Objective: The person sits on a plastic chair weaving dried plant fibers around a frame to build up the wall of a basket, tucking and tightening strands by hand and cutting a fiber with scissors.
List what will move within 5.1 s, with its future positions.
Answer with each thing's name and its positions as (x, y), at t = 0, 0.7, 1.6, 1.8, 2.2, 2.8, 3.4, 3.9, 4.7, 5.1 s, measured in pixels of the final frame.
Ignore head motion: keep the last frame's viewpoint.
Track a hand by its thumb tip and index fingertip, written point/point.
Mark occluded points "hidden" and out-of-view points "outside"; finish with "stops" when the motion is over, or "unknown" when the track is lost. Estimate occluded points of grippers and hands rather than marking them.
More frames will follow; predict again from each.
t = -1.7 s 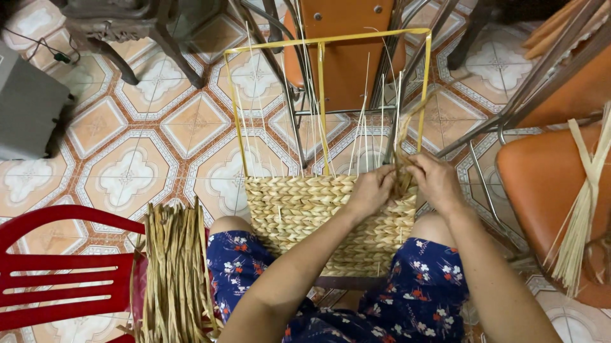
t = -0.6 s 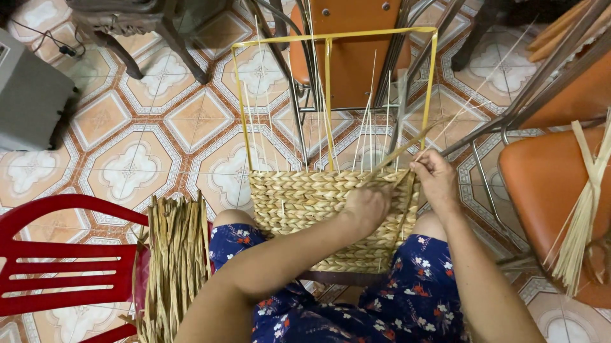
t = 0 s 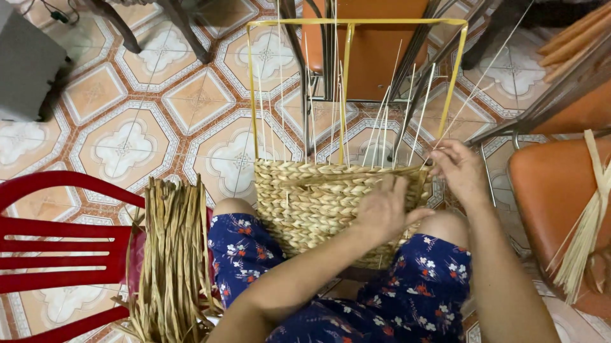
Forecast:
long brown dried fiber strand: (353, 174) (305, 168) (279, 201) stops
short brown dried fiber strand: (416, 195) hidden (368, 122) (351, 148) (351, 151) (403, 145) (353, 156) (352, 161) stops
left hand: (427, 208)/(397, 185) (407, 161)/(397, 154) (384, 173)/(382, 158) (385, 181)/(387, 164) (391, 192)/(391, 175) (400, 154)/(400, 151) (340, 151)/(343, 152) (342, 160)/(344, 160) stops
right hand: (433, 156)/(432, 146) (415, 166)/(412, 160) (412, 169)/(406, 162) (410, 166)/(408, 160) (410, 166)/(410, 162) (411, 168)/(409, 164) (416, 152)/(417, 149) (426, 160)/(433, 160) (431, 147)/(436, 156) (436, 135)/(443, 142)

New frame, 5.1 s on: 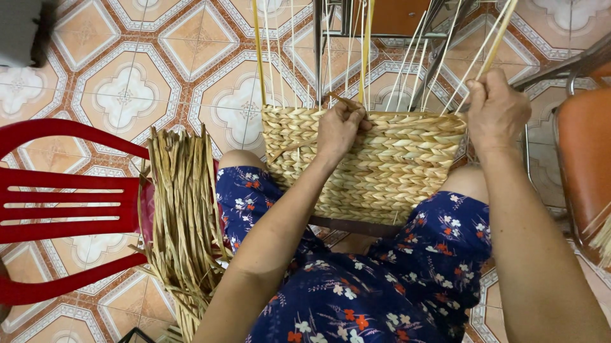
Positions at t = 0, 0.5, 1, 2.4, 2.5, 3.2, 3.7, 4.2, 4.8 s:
long brown dried fiber strand: (302, 144) (302, 144) (302, 144) (400, 144) (399, 152) (393, 144) (393, 144) (393, 144) hidden
long pale dried fiber strand: hidden hidden hidden hidden hidden (181, 201) (149, 180) (276, 157) (326, 149)
left hand: (360, 110)/(362, 111) (358, 111)/(361, 109) (359, 114)/(363, 114) (348, 171)/(344, 164) (341, 186)/(341, 174) (198, 168)/(190, 173) (140, 162)/(139, 156) (350, 168)/(349, 157) (432, 127)/(433, 122)
right hand: (470, 80)/(477, 88) (449, 98)/(448, 99) (439, 91)/(442, 94) (443, 113)/(449, 103) (443, 109)/(452, 102) (449, 123)/(444, 117) (458, 115)/(456, 109) (384, 177)/(387, 159) (444, 115)/(447, 105)

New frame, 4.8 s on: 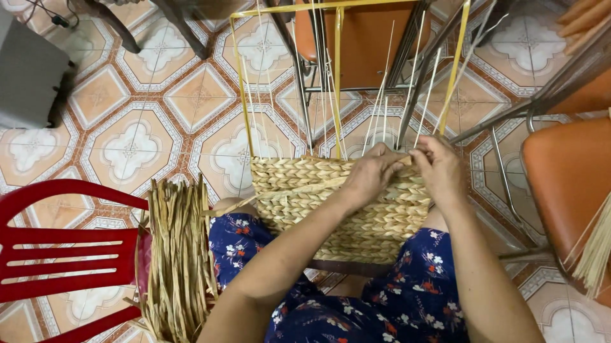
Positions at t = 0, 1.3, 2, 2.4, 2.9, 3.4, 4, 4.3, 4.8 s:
long brown dried fiber strand: hidden (400, 160) (359, 120) (341, 158) (370, 157) (307, 164) (300, 163) (317, 167) (346, 174)
long pale dried fiber strand: (310, 188) (302, 185) (296, 193) (294, 197) (290, 198) (287, 188) (316, 138) (315, 160) (329, 129)
left hand: (405, 165)/(405, 160) (385, 167)/(385, 158) (392, 148)/(389, 140) (380, 142)/(390, 132) (372, 163)/(362, 147) (359, 170)/(367, 152) (376, 152)/(380, 150) (380, 158)/(385, 151) (364, 162)/(365, 141)
right hand: (416, 153)/(418, 144) (418, 145)/(418, 145) (404, 147)/(404, 141) (401, 148)/(395, 144) (393, 154)/(389, 148) (405, 142)/(405, 136) (394, 145)/(391, 142) (393, 143)/(388, 140) (385, 146)/(382, 147)

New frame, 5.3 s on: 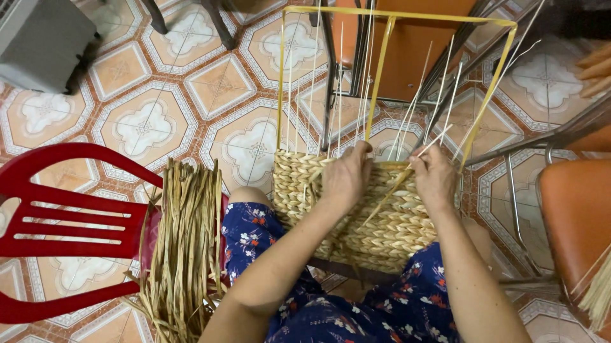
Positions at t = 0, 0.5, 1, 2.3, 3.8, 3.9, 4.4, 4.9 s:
long brown dried fiber strand: (390, 193) (388, 174) (408, 107) (330, 161) hidden hidden (358, 204) (362, 203)
long pale dried fiber strand: (317, 176) (317, 185) hidden (323, 206) (384, 191) (378, 191) (293, 159) (285, 164)
left hand: (368, 162)/(366, 158) (382, 183)/(378, 173) (394, 158)/(396, 150) (375, 185)/(378, 173) (388, 171)/(385, 181) (383, 168)/(388, 161) (340, 167)/(339, 160) (327, 172)/(328, 168)
right hand: (414, 158)/(415, 157) (403, 178)/(403, 165) (408, 163)/(410, 161) (407, 163)/(407, 159) (396, 160)/(390, 158) (394, 160)/(387, 160) (394, 165)/(393, 161) (395, 155)/(398, 159)

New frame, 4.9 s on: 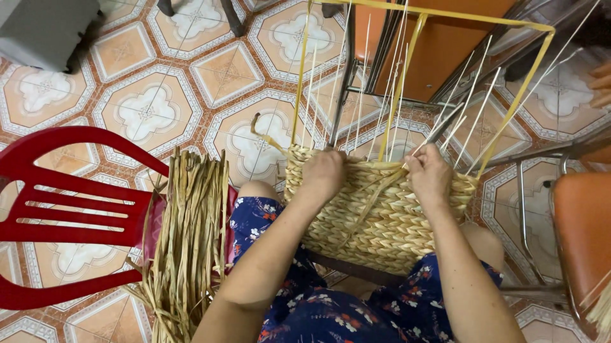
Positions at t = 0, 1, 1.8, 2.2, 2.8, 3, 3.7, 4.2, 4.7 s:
long brown dried fiber strand: (372, 200) (371, 118) (319, 190) (320, 157) (323, 132) hidden hidden hidden (352, 184)
long pale dried fiber strand: (298, 154) (305, 159) (328, 157) (316, 183) (339, 112) (342, 108) (328, 123) (388, 122) (321, 148)
left hand: (341, 166)/(341, 163) (383, 169)/(380, 162) (366, 161)/(367, 156) (367, 174)/(378, 154) (389, 165)/(386, 151) (375, 162)/(379, 150) (395, 129)/(389, 130) (356, 140)/(358, 140) (295, 153)/(307, 155)
right hand: (410, 155)/(414, 159) (399, 161)/(401, 160) (394, 165)/(392, 158) (406, 154)/(407, 151) (395, 151)/(396, 150) (398, 148)/(403, 143) (387, 149)/(384, 148) (392, 150)/(390, 146) (464, 233)/(464, 223)

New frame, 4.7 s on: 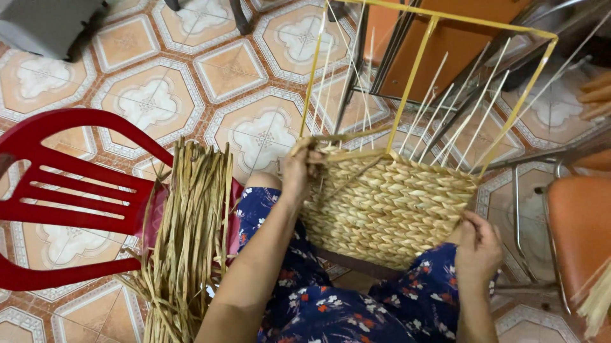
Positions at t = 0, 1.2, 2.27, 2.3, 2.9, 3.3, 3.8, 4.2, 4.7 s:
woven basket panel on yellow frame: (387, 162) (398, 151) (400, 148) (401, 146) (401, 143) (394, 147) (384, 152) (383, 155) (386, 156)
long brown dried fiber strand: (355, 175) (355, 175) (355, 175) (355, 175) (355, 175) (355, 175) (362, 165) (367, 158) (372, 149)
long pale dried fiber strand: (329, 139) (313, 105) (312, 118) (313, 118) (300, 140) (329, 146) (316, 150) (310, 160) (315, 181)
left hand: (304, 143)/(316, 145) (308, 135)/(305, 133) (304, 143)/(310, 142) (304, 142)/(309, 141) (253, 122)/(259, 120) (327, 157)/(319, 155) (361, 154)/(364, 141) (367, 150)/(366, 146) (371, 163)/(364, 154)
right hand: (466, 223)/(467, 214) (467, 202)/(482, 190) (469, 201)/(480, 184) (468, 201)/(479, 184) (469, 197)/(474, 185) (462, 195)/(463, 192) (460, 181)/(465, 173) (378, 163)/(379, 150) (385, 152)/(385, 148)

